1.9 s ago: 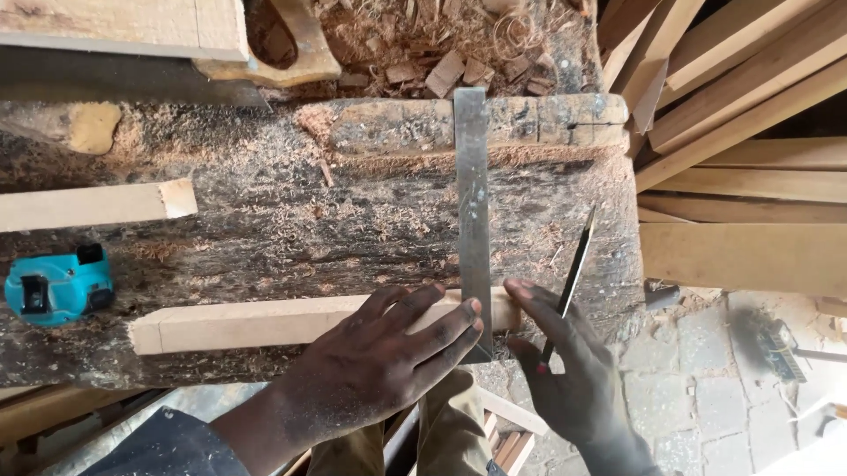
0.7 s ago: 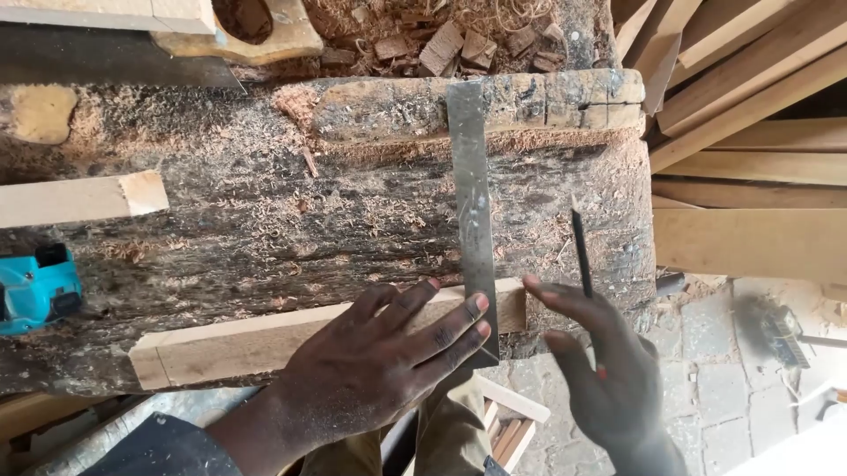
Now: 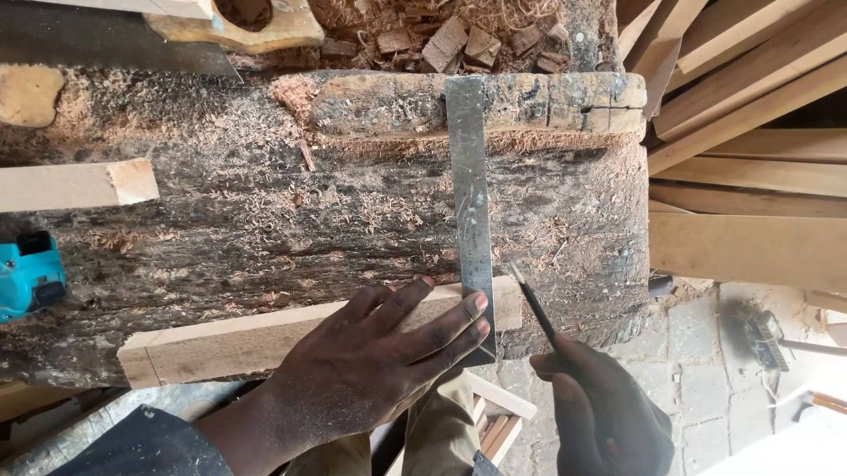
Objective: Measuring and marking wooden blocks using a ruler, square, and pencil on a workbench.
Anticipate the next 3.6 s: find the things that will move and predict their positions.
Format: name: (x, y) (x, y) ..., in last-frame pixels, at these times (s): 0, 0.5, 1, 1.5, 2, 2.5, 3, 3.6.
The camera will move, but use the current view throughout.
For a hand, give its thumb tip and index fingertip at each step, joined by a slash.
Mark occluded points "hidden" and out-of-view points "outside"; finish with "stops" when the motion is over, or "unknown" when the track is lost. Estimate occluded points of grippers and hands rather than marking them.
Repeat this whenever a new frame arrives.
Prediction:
steel try square: (471, 222) (471, 225) (477, 221) (469, 227) (478, 192) (479, 185) (479, 181) (482, 190)
black pencil with red end: (553, 341) (574, 418) (574, 278) (536, 253) (557, 246) (589, 342) (528, 346) (606, 276)
pale wooden block: (322, 332) (322, 333) (324, 334) (310, 309) (310, 297) (305, 298) stops
left hand: (440, 367)/(482, 332) (438, 359)/(480, 328) (439, 359)/(486, 326) (446, 397)/(474, 351) (439, 348)/(480, 315) (434, 334)/(481, 310) (435, 336)/(482, 307) (430, 339)/(485, 316)
right hand: (565, 376)/(556, 340) (567, 400)/(542, 402) (534, 333)/(546, 294) (508, 324)/(519, 285) (516, 309)/(525, 263) (606, 401)/(595, 315) (527, 395)/(532, 350) (622, 270)/(593, 261)

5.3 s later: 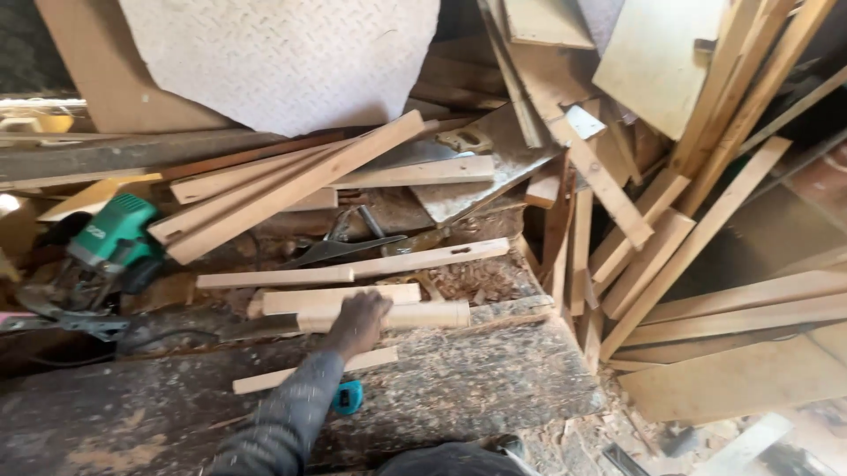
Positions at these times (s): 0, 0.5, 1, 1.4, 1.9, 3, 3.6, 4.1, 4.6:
steel try square: hidden hidden (725, 440) (681, 396) (478, 340) (460, 339) stops
black pencil with red end: hidden hidden hidden hidden hidden hidden (556, 366) (603, 369) (590, 373)
pale wooden block: (384, 316) (341, 302) stops
pale wooden block: (315, 370) (314, 371) (453, 376) (480, 391) stops
teal tape measure: (347, 397) (347, 397) (347, 397) (347, 397) (351, 392) (487, 410) (423, 403) stops
left hand: (378, 317)/(386, 315) (352, 368)/(349, 342) (470, 385)/(484, 383) (510, 389)/(511, 374) (353, 410)/(366, 379) (518, 405)/(498, 406) (443, 397)/(420, 401) stops

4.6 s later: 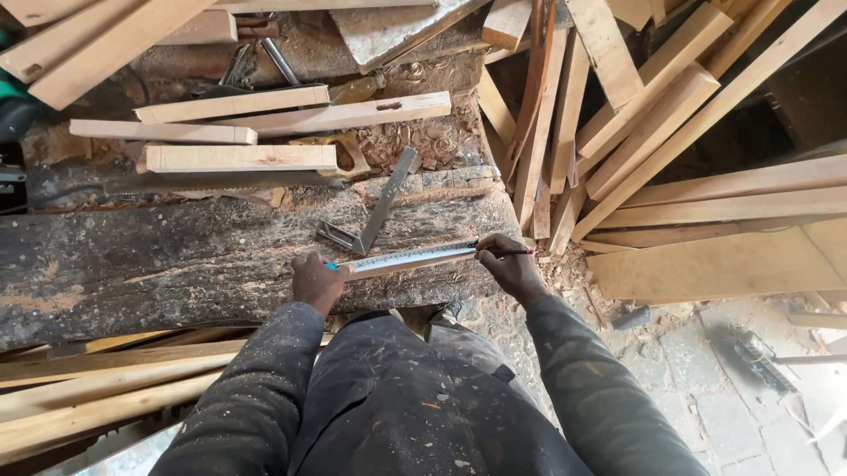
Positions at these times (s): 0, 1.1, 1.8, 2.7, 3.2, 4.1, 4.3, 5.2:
black pencil with red end: (507, 253) (502, 255) (502, 254) (499, 254) (501, 264) (454, 264) (454, 262) (329, 268)
teal tape measure: (328, 268) (328, 268) (327, 269) (327, 268) (327, 270) (291, 278) (296, 277) (299, 273)
left hand: (344, 265)/(327, 266) (344, 264)/(325, 266) (347, 266)/(325, 268) (343, 267)/(325, 267) (340, 265)/(323, 267) (295, 267)/(296, 263) (297, 267)/(304, 249) (293, 272)/(301, 275)
right hand: (480, 256)/(477, 251) (477, 256)/(472, 251) (476, 255)/(472, 252) (476, 256)/(472, 253) (484, 245)/(475, 234) (433, 264)/(436, 248) (434, 263)/(435, 247) (304, 263)/(298, 260)

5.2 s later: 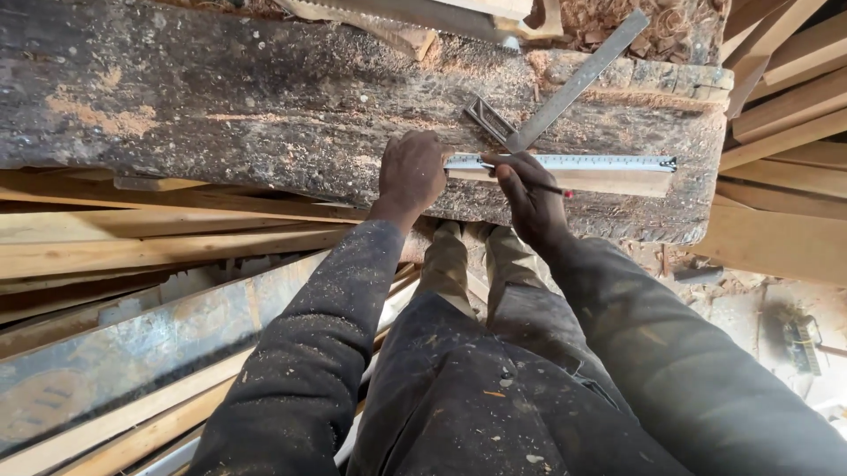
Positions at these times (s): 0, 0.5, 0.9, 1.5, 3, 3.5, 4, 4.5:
steel try square: (569, 90) (569, 90) (569, 90) (569, 90) (569, 90) (575, 91) (625, 82) (648, 138)
black pencil with red end: (529, 181) (552, 186) (612, 192) (504, 176) (662, 242) (583, 120) (668, 133) (711, 198)
teal tape measure: (434, 163) (437, 161) (437, 159) (431, 162) (433, 211) (361, 90) (368, 86) (368, 86)
left hand: (435, 162)/(442, 168) (439, 159)/(446, 165) (446, 157)/(450, 165) (438, 161)/(443, 164) (446, 206)/(445, 206) (368, 87)/(367, 91) (562, 161)/(567, 139) (625, 214)/(646, 193)
right hand: (500, 167)/(480, 157) (519, 167)/(502, 167) (572, 175)/(563, 171) (472, 175)/(468, 166) (588, 210)/(583, 205) (578, 111)/(601, 110) (635, 99)/(652, 100) (701, 175)/(704, 159)

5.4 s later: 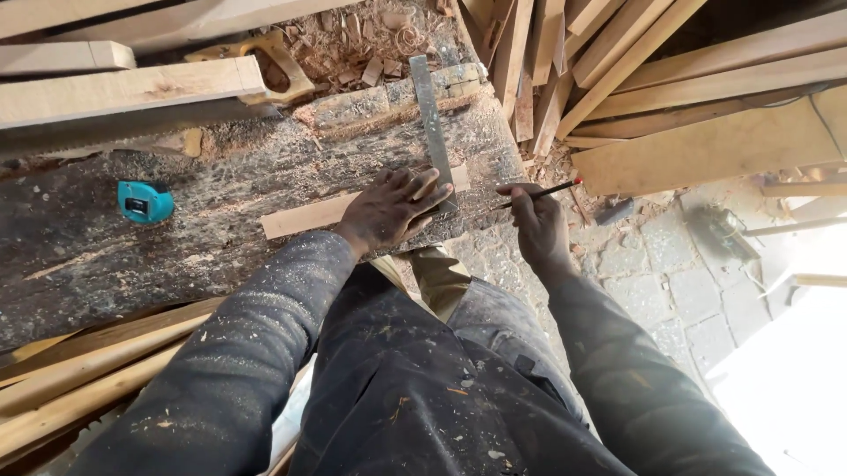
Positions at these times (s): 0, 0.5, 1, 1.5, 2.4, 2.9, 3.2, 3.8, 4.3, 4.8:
steel try square: (433, 136) (431, 130) (430, 130) (429, 154) (420, 154) (424, 154) (418, 149) stops
black pencil with red end: (540, 193) (476, 182) (475, 166) (464, 173) (459, 193) (467, 193) (478, 207) (462, 209) (467, 209) (454, 179)
pale wooden block: (367, 206) (364, 209) (367, 206) (362, 224) (352, 223) stops
left hand: (428, 219)/(449, 192) (427, 217)/(447, 190) (424, 215)/(450, 187) (406, 233)/(435, 212) (401, 239)/(435, 208) (407, 240)/(435, 209) (414, 235)/(428, 207) (414, 228)/(431, 201) (414, 228)/(432, 202) (399, 225)/(427, 205)
right hand: (513, 190)/(500, 193) (473, 183)/(461, 171) (458, 156)/(453, 178) (465, 211)/(452, 185) (451, 205)/(446, 195) (459, 205)/(455, 192) (474, 214)/(465, 205) (461, 218)/(456, 198) (457, 209)/(451, 209) (447, 211)/(437, 187)

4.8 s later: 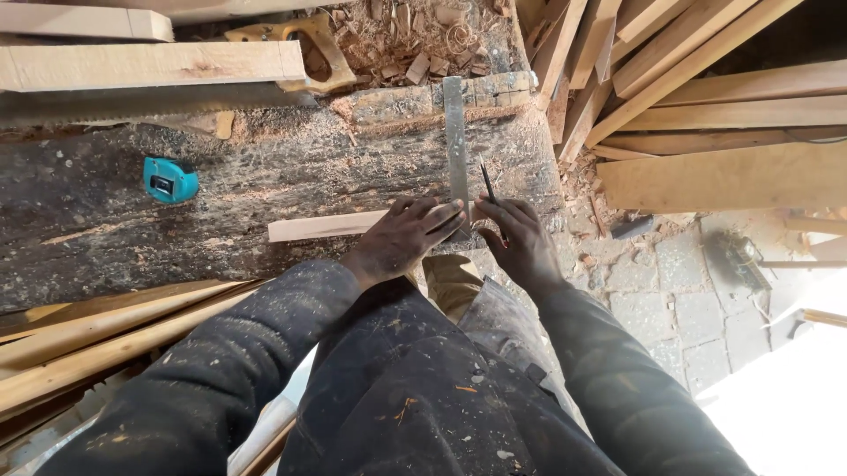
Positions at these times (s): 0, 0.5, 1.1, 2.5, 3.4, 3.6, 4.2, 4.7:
steel try square: (458, 159) (450, 145) (449, 138) (456, 142) (452, 132) (455, 132) stops
black pencil with red end: (492, 198) (485, 163) (494, 172) (526, 149) (491, 181) (514, 186) (494, 215) (541, 143)
pale wooden block: (377, 222) (371, 209) (371, 204) (372, 205) (368, 195) stops
left hand: (429, 237)/(461, 221) (427, 233)/(459, 209) (437, 227)/(464, 204) (434, 227)/(461, 206) (425, 221)/(458, 202) (434, 223)/(456, 201) stops
right hand: (480, 229)/(474, 205) (479, 191)/(471, 182) (483, 198)/(479, 183) (523, 150)/(507, 141) (482, 192)/(475, 181) (505, 194)/(498, 170) (488, 224)/(482, 202) (538, 141)/(522, 125)

